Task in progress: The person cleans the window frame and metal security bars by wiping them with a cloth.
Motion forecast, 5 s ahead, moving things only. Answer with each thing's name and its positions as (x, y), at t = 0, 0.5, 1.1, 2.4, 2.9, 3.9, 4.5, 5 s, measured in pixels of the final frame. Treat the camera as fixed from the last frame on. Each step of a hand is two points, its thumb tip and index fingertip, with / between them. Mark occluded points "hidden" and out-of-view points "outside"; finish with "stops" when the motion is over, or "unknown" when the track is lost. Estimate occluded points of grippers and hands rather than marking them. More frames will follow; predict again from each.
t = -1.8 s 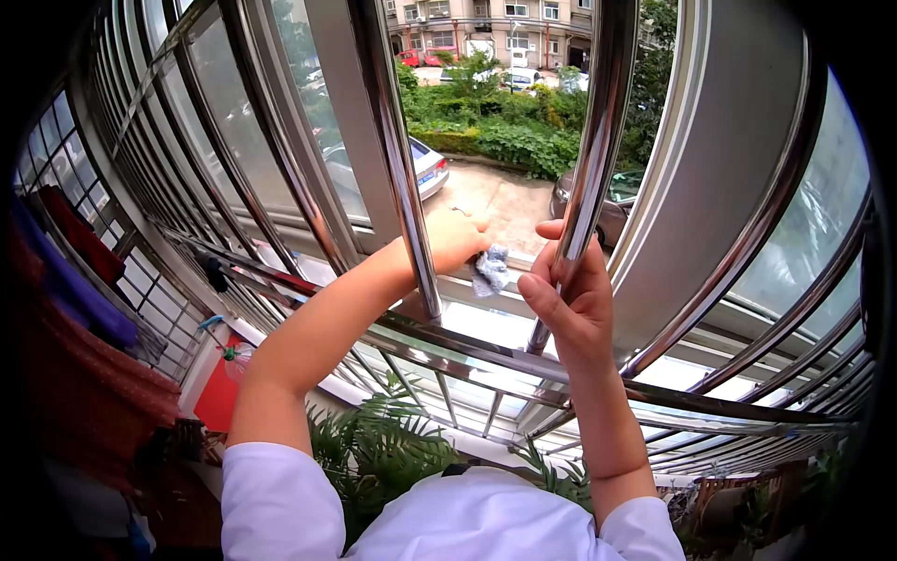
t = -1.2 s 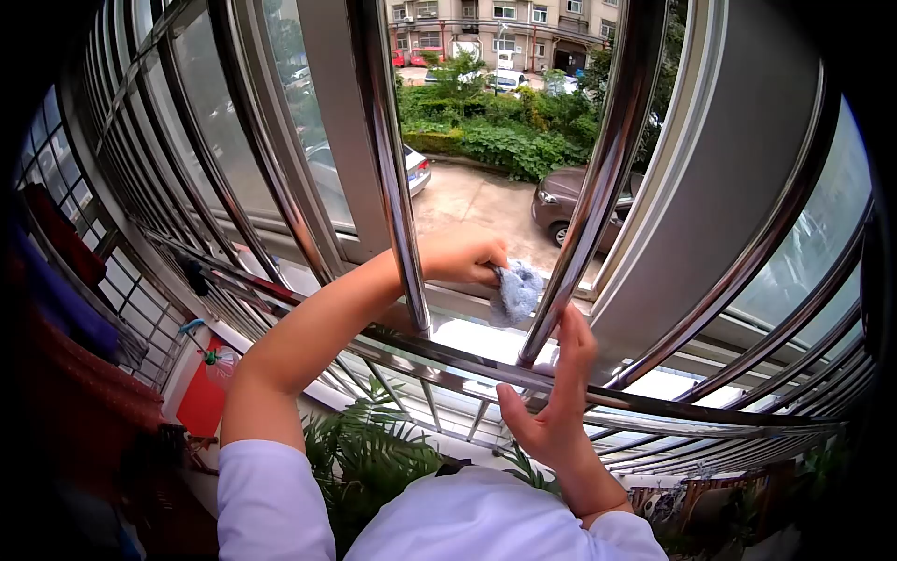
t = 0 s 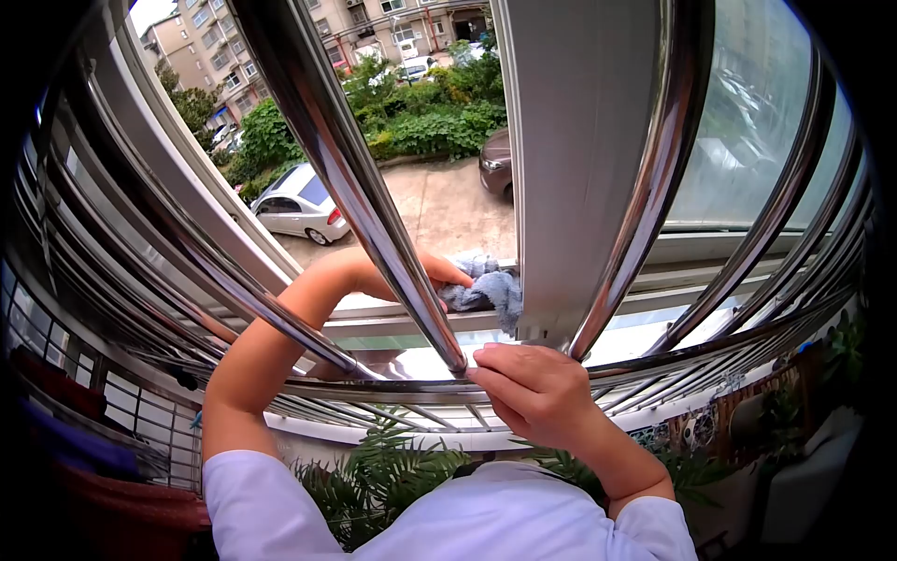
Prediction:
gray-blue cleaning cloth: (486, 289) (388, 300) (487, 285) (376, 286) (362, 275) hidden (317, 291) (337, 302)
left hand: (443, 312)/(472, 282) (359, 311)/(366, 293) (448, 309)/(490, 285) (352, 283)/(358, 282) (349, 239)/(358, 235) (335, 272)/(328, 263) (292, 272)/(289, 275) (311, 292)/(305, 292)
right hand: (494, 386)/(478, 372) (487, 386)/(473, 374) (487, 385)/(469, 377) (489, 393)/(467, 380) (482, 394)/(459, 381) (484, 388)/(464, 374) (489, 389)/(466, 378) (499, 398)/(475, 378)

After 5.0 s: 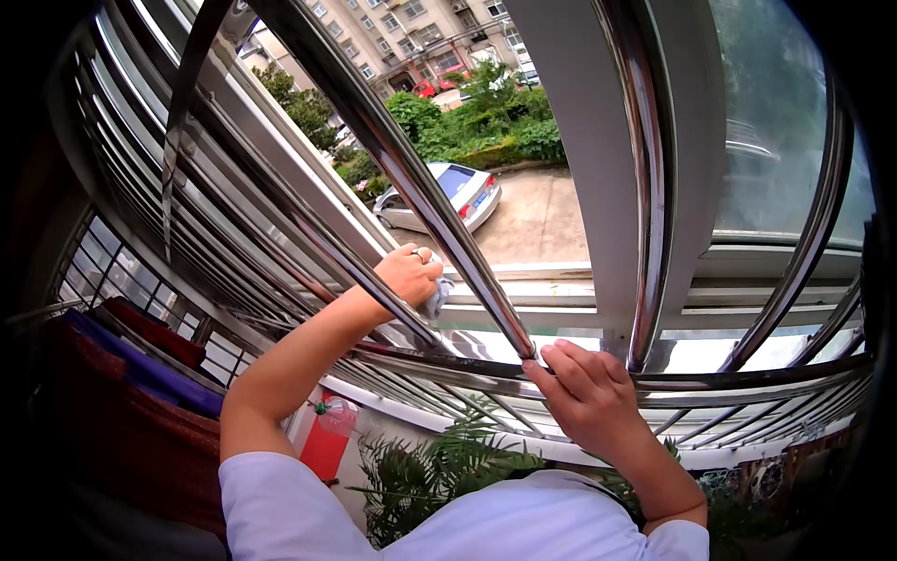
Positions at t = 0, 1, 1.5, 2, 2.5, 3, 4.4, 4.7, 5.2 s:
gray-blue cleaning cloth: (440, 290) (404, 250) (366, 187) (225, 25) (286, 89) (220, 202) outside (221, 34) hidden
left hand: (418, 279)/(413, 279) (381, 249)/(383, 241) (353, 207)/(359, 187) (244, 57)/(229, 34) (273, 108)/(267, 83) (220, 225)/(220, 205) outside (216, 57)/(214, 32) unknown
right hand: (557, 389)/(538, 365) (552, 386)/(533, 369) (550, 390)/(535, 371) (555, 390)/(531, 375) (557, 391)/(534, 376) (502, 402)/(481, 375) (460, 330)/(477, 248) (459, 336)/(474, 245) (461, 327)/(478, 253)

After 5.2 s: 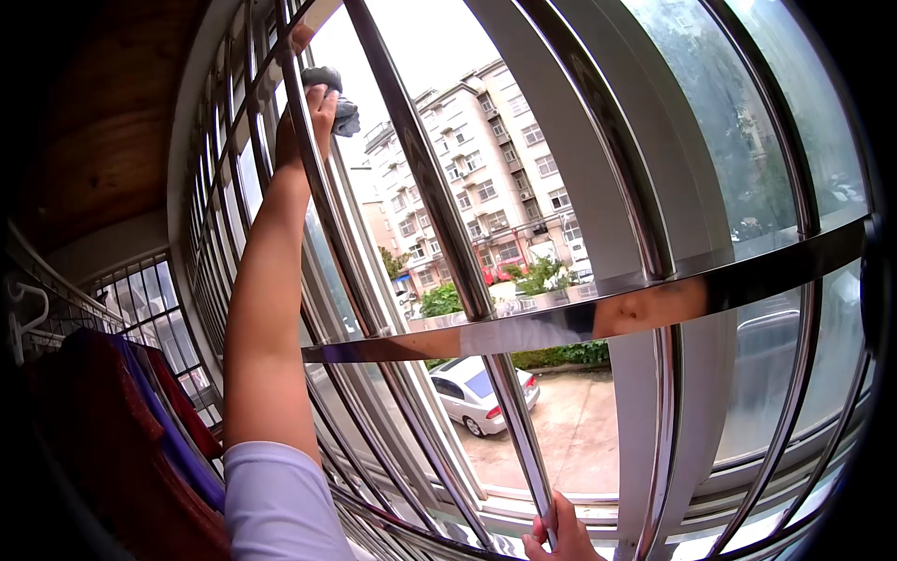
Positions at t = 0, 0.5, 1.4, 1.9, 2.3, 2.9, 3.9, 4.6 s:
gray-blue cleaning cloth: (334, 102) (344, 117) (371, 207) (407, 286) (381, 247) (413, 385) (450, 411) (457, 418)
left hand: (318, 106)/(331, 87) (333, 122)/(332, 117) (355, 216)/(369, 199) (379, 311)/(399, 310) (358, 248)/(375, 241) (390, 386)/(391, 378) (440, 422)/(447, 414) (451, 438)/(457, 431)

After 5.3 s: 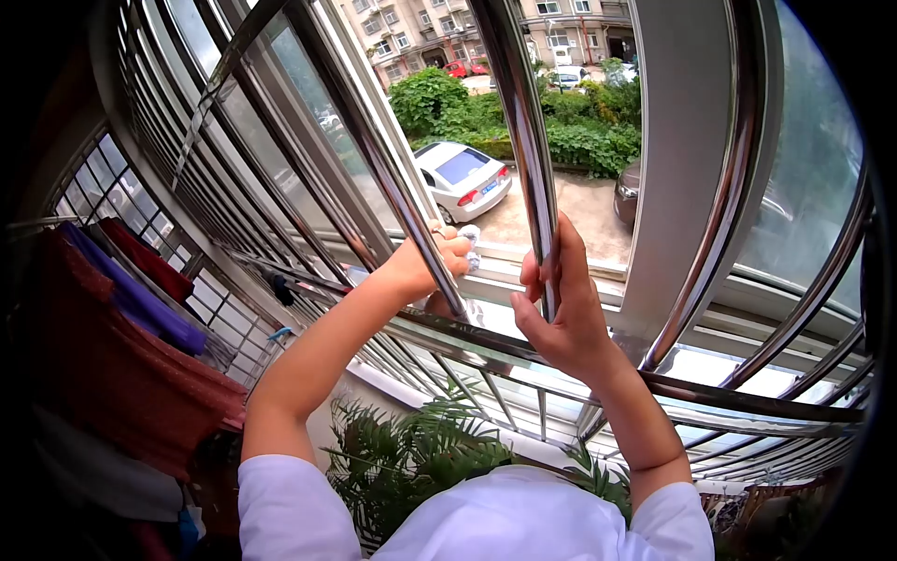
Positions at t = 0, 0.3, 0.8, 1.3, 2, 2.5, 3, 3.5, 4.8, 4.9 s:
gray-blue cleaning cloth: (469, 247) (510, 270) (528, 265) (510, 260) (603, 303) (611, 299) (589, 169) hidden (366, 188) (360, 205)
left hand: (453, 274)/(452, 274) (494, 279)/(511, 268) (531, 279)/(548, 269) (493, 263)/(491, 258) (550, 318)/(605, 306) (557, 308)/(588, 304) (598, 176)/(612, 162) (601, 260)/(618, 252) (378, 205)/(359, 182) (389, 227)/(368, 206)
right hand: (521, 299)/(549, 207) (513, 297)/(550, 209) (515, 290)/(551, 206) (510, 294)/(551, 210) (516, 296)/(549, 219) (515, 289)/(555, 214) (521, 288)/(552, 219) (523, 286)/(557, 220) (513, 278)/(555, 200) (511, 283)/(558, 202)

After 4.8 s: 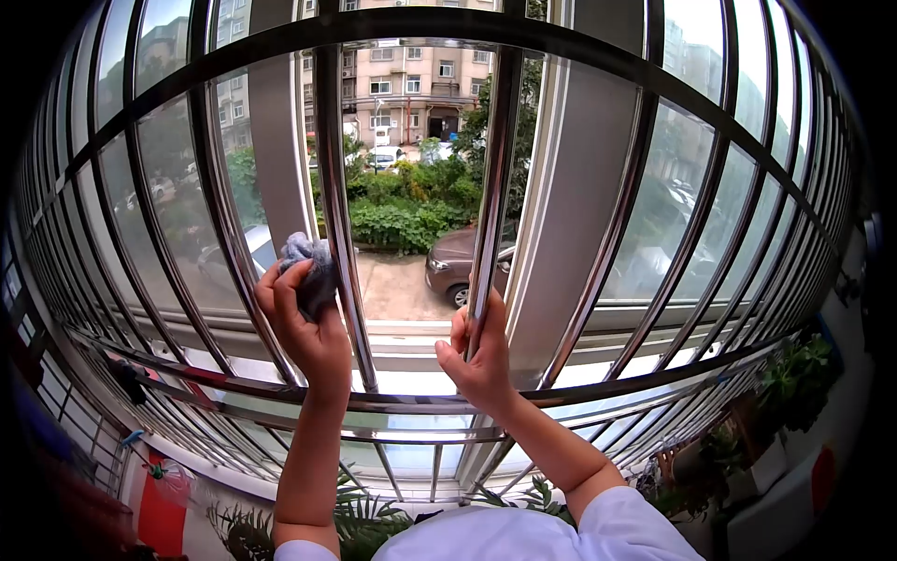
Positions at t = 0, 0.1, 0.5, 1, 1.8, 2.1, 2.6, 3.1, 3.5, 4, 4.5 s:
gray-blue cleaning cloth: (308, 271) (318, 287) (467, 191) (544, 160) (553, 168) (530, 273) (510, 329) (509, 341) (500, 336) (491, 331) (496, 325)
left hand: (316, 289)/(305, 264) (342, 310)/(337, 289) (470, 196)/(474, 172) (531, 179)/(536, 156) (546, 173)/(542, 167) (520, 271)/(519, 261) (513, 335)/(503, 312) (497, 339)/(504, 327) (447, 329)/(445, 324) (462, 328)/(469, 318) (483, 323)/(483, 315)
right hand: (443, 345)/(475, 280) (442, 349)/(477, 281) (580, 326)/(620, 289) (555, 297)/(597, 258) (553, 301)/(588, 261) (554, 301)/(589, 257) (556, 300)/(589, 256) (555, 303)/(587, 259) (555, 305)/(582, 261) stops

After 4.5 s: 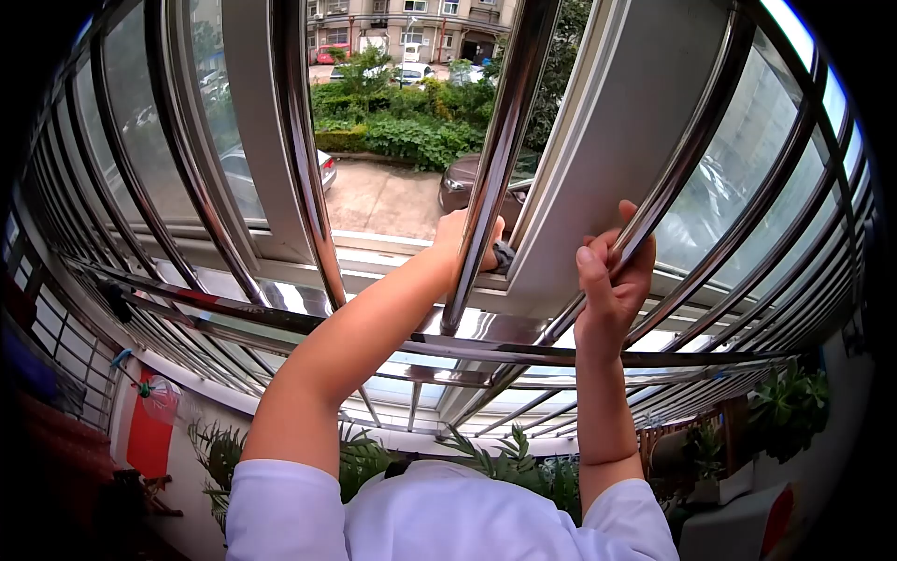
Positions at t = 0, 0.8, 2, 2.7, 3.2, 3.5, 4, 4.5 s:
gray-blue cleaning cloth: (502, 257) (494, 259) (530, 94) outside outside hidden hidden hidden
left hand: (487, 252)/(489, 242) (468, 243)/(472, 237) (555, 124)/(560, 110) outside outside unknown
right hand: (583, 252)/(618, 207) (579, 257)/(617, 206) (576, 257)/(616, 212) (573, 261)/(617, 216) (575, 259)/(616, 221) (572, 261)/(611, 228) (557, 270)/(602, 235) (568, 263)/(606, 233)

